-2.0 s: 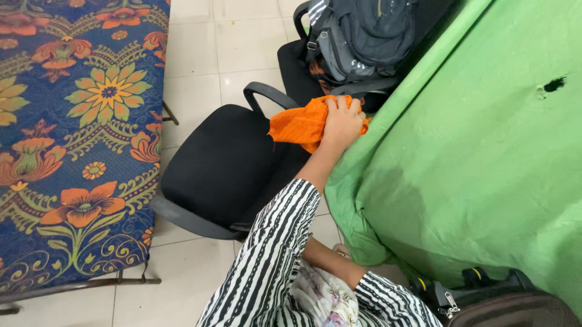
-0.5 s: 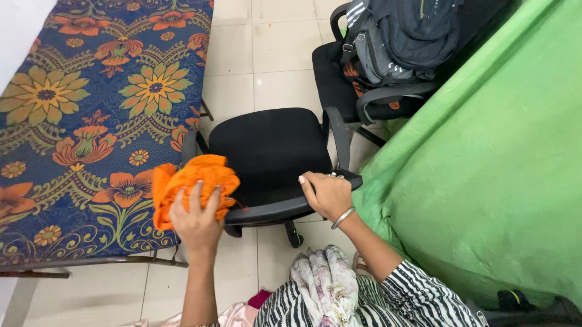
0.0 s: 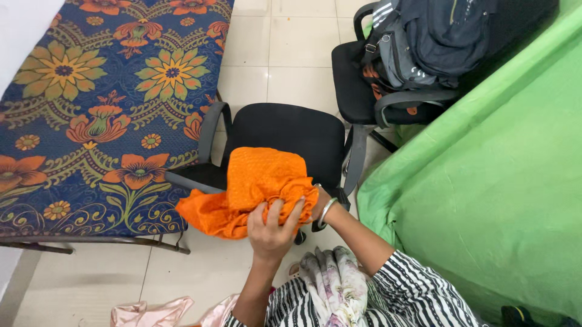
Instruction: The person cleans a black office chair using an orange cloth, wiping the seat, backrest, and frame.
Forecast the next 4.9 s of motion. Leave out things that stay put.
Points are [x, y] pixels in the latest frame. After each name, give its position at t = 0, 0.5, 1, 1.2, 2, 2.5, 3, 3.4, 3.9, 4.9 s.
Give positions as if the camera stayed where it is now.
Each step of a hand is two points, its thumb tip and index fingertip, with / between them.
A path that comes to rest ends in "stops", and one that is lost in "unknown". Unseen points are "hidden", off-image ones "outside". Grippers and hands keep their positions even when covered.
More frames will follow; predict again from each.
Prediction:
orange cloth: [255, 191] [217, 215] [154, 186] [161, 199] [235, 225] [184, 216] [190, 201] [158, 171] [205, 210] [228, 206]
black mesh-back office chair: [284, 144] [280, 159] [269, 164] [271, 162] [282, 166] [279, 164] [269, 161] [268, 157] [263, 151] [270, 153]
left hand: [291, 213]/[296, 200] [259, 218]/[262, 194] [183, 177]/[188, 160] [189, 186]/[194, 162] [259, 230]/[256, 189] [204, 209]/[201, 183] [221, 211]/[218, 183] [179, 170]/[185, 151] [206, 193]/[211, 173] [262, 223]/[276, 197]
right hand: [276, 208]/[271, 190] [271, 224]/[266, 197] [232, 216]/[220, 184] [229, 212]/[219, 180] [285, 224]/[270, 201] [299, 215]/[277, 196] [238, 207]/[237, 183] [225, 199]/[219, 168] [237, 208]/[237, 183] [283, 229]/[271, 198]

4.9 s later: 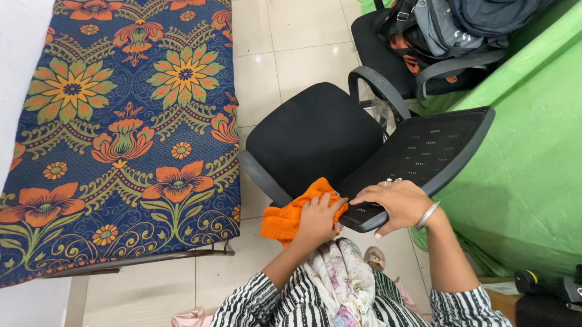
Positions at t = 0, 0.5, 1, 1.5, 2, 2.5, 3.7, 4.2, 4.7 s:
orange cloth: [298, 214] [289, 217] [291, 217] [279, 211] [282, 207] [285, 209] [273, 212] [294, 214] [244, 196]
left hand: [339, 225]/[349, 196] [322, 214]/[322, 199] [317, 219]/[317, 201] [291, 203]/[294, 188] [298, 194]/[298, 187] [286, 196]/[288, 189] [271, 207]/[267, 192] [325, 211]/[330, 204] [271, 192]/[271, 186]
right hand: [380, 233]/[355, 201] [368, 187]/[370, 181] [363, 194]/[366, 185] [367, 195]/[371, 187] [386, 181]/[394, 169] [398, 181]/[405, 169] [430, 157]/[432, 156] [430, 155]/[431, 154] [366, 194]/[367, 192]

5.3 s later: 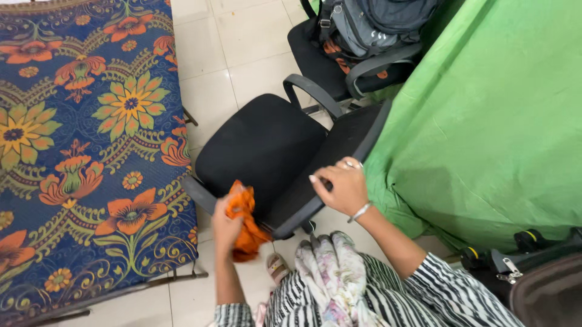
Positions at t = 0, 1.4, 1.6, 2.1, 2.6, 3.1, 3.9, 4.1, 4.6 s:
orange cloth: [244, 221] [370, 91] [374, 93] [370, 129] [340, 152] [319, 172] [324, 174] [323, 172] [344, 156]
black mesh-back office chair: [282, 163] [302, 141] [308, 144] [310, 153] [305, 152] [285, 157] [275, 156] [278, 155] [265, 164]
left hand: [240, 214]/[237, 194] [295, 161]/[295, 158] [303, 163]/[304, 159] [364, 161]/[357, 155] [336, 172]/[331, 172] [329, 183]/[322, 182] [301, 203]/[301, 187] [291, 200]/[290, 188] [266, 196]/[260, 190]
right hand: [315, 175]/[317, 178] [380, 122]/[386, 90] [380, 127]/[385, 94] [380, 154]/[384, 125] [345, 156]/[343, 142] [326, 186]/[324, 164] [322, 190]/[319, 169] [327, 186]/[323, 163] [342, 167]/[334, 153]

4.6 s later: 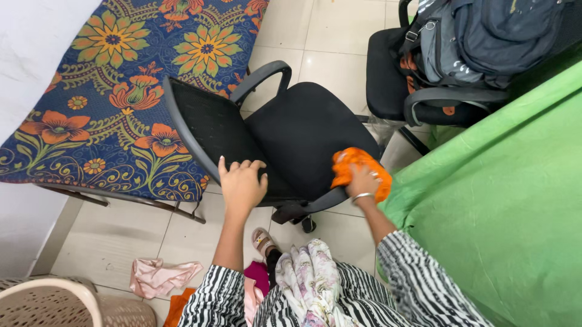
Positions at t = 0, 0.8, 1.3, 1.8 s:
orange cloth: [360, 173] [345, 177] [307, 200] [355, 188]
left hand: [263, 173]/[260, 165] [202, 159]/[198, 137] [194, 155]/[187, 142] [190, 153]/[184, 142]
right hand: [354, 182]/[352, 166] [350, 192]/[355, 170] [305, 213]/[297, 192] [354, 203]/[357, 183]

